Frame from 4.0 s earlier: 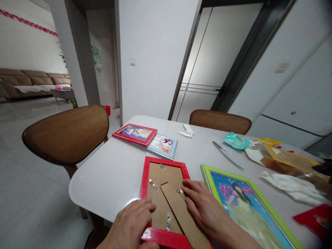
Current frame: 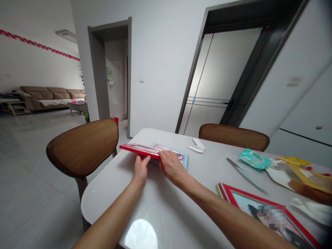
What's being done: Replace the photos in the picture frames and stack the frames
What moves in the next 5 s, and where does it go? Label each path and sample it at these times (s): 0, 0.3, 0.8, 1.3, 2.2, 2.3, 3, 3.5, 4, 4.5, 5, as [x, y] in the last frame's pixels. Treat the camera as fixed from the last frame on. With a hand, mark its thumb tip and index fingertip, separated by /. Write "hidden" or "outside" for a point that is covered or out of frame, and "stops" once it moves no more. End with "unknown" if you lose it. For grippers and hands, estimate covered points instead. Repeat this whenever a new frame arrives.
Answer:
red picture frame for purple wedding photo: [141, 150] [178, 165] [179, 227] [173, 228] [171, 226] [170, 225] [169, 222] [169, 222] [179, 239] [181, 223] [187, 221]
brown backing board of red frame: hidden [180, 171] [184, 233] [175, 232] [173, 226] [171, 225] [169, 222] [171, 222] [164, 218] [123, 204] [122, 209]
purple wedding photo with cream paper insert: [141, 148] hidden hidden hidden hidden hidden hidden hidden hidden [181, 219] [185, 215]
right hand: [161, 159]/[159, 157] [210, 176]/[202, 170] [220, 241]/[209, 222] [208, 248]/[199, 231] [154, 203]/[155, 207] [157, 198]/[157, 202] outside/[167, 237] [182, 233]/[176, 214] [183, 208]/[179, 194] [204, 212]/[199, 190] [207, 202]/[208, 181]

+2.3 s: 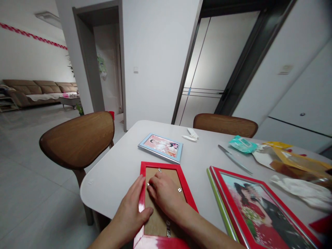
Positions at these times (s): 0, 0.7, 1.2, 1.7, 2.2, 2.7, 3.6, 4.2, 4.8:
red picture frame for purple wedding photo: [163, 203] [163, 200] [163, 201] [172, 213] [174, 202] [179, 198] [177, 201] [175, 206] [176, 202]
brown backing board of red frame: [163, 201] [161, 198] [163, 198] [155, 193] [120, 188] [116, 187] stops
purple wedding photo with cream paper insert: hidden hidden hidden hidden [174, 199] [178, 194] [149, 193] [154, 178] [184, 201]
left hand: [146, 207]/[145, 178] [148, 203]/[147, 174] [148, 202]/[146, 175] [141, 180]/[136, 169] [111, 177]/[107, 166] [202, 238]/[194, 191] [127, 210]/[129, 193] [147, 204]/[156, 179] [157, 216]/[156, 190]
right hand: [152, 182]/[152, 186] [176, 223]/[161, 213] [174, 208]/[169, 194] [175, 187]/[172, 176] [194, 190]/[191, 173] [196, 180]/[199, 163] [193, 192]/[189, 180] [166, 173]/[160, 165] [194, 186]/[185, 176]

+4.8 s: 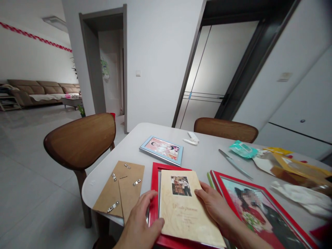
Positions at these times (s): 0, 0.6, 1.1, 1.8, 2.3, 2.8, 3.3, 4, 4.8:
brown backing board of red frame: [122, 190] [122, 190] [125, 188] [158, 194] [178, 195] [177, 194] stops
purple wedding photo with cream paper insert: [184, 204] [180, 199] [177, 202] [184, 182] hidden hidden hidden hidden hidden
left hand: [158, 218]/[157, 192] [162, 237]/[168, 215] [123, 227]/[129, 198] [150, 234]/[151, 212] [176, 243]/[173, 220] outside/[166, 230] [171, 248]/[167, 228] outside/[165, 229] outside/[165, 227]
right hand: [195, 189]/[185, 179] [191, 187]/[184, 176] [184, 190]/[183, 185] [182, 229]/[168, 198] [196, 233]/[186, 211] [188, 195]/[186, 195] [185, 217]/[176, 205] [166, 192]/[158, 191] [170, 170]/[168, 172]

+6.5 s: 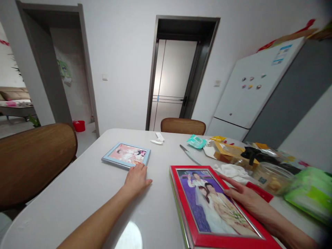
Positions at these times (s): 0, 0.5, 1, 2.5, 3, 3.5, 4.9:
red picture frame for purple wedding photo: [213, 203] [201, 195] [174, 179] [146, 153] stops
green picture frame: [181, 221] [181, 221] [167, 219] [142, 171] [139, 174] stops
light blue picture frame: [127, 156] [110, 197] [94, 219] [94, 219] [97, 218] [118, 224] [132, 223]
purple wedding photo with cream paper insert: [213, 202] [201, 194] [174, 178] [146, 152] stops
brown backing board of blue frame: hidden hidden hidden hidden hidden [114, 221] [130, 221]
pink portrait photo with cream paper insert: [127, 155] [110, 195] [94, 218] [94, 218] [98, 216] hidden hidden
left hand: [151, 181]/[148, 171] outside/[109, 223] outside/[151, 200] [125, 171]/[125, 156] [80, 243]/[78, 214] [88, 237]/[96, 203] [104, 238]/[106, 203]
right hand: [220, 185]/[217, 174] [226, 207]/[225, 196] [193, 188]/[193, 178] unknown

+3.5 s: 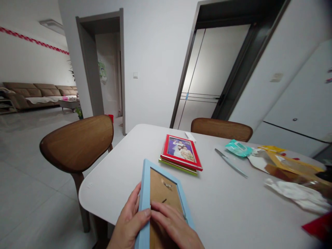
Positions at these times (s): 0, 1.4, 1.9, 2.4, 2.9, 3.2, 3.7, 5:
light blue picture frame: [165, 204] [170, 209] [170, 208] [169, 208] [172, 206] [175, 210] [182, 209] [184, 207]
brown backing board of blue frame: [165, 201] [170, 207] [170, 205] [169, 206] [172, 206] [170, 200] [121, 194] [121, 194]
pink portrait photo with cream paper insert: hidden hidden hidden hidden hidden hidden [182, 209] [152, 204]
left hand: [147, 205]/[143, 183] [148, 212]/[146, 186] [147, 208]/[149, 186] [147, 209]/[148, 185] [151, 208]/[149, 189] [158, 195]/[158, 195] [112, 184]/[109, 180] [146, 208]/[142, 198]

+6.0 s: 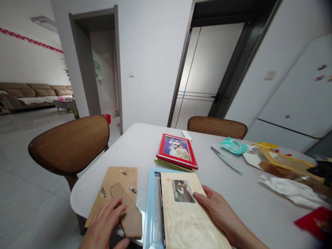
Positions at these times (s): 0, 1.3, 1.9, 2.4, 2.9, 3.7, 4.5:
brown backing board of blue frame: [116, 197] [180, 210] [177, 209] [175, 207] [175, 205] stops
left hand: [122, 236]/[127, 210] outside/[181, 240] unknown
right hand: [193, 190]/[187, 181] [202, 195]/[187, 194] [196, 209]/[192, 194] [197, 234]/[180, 214] [188, 234]/[177, 220] [193, 205]/[186, 198] [190, 203]/[184, 198]

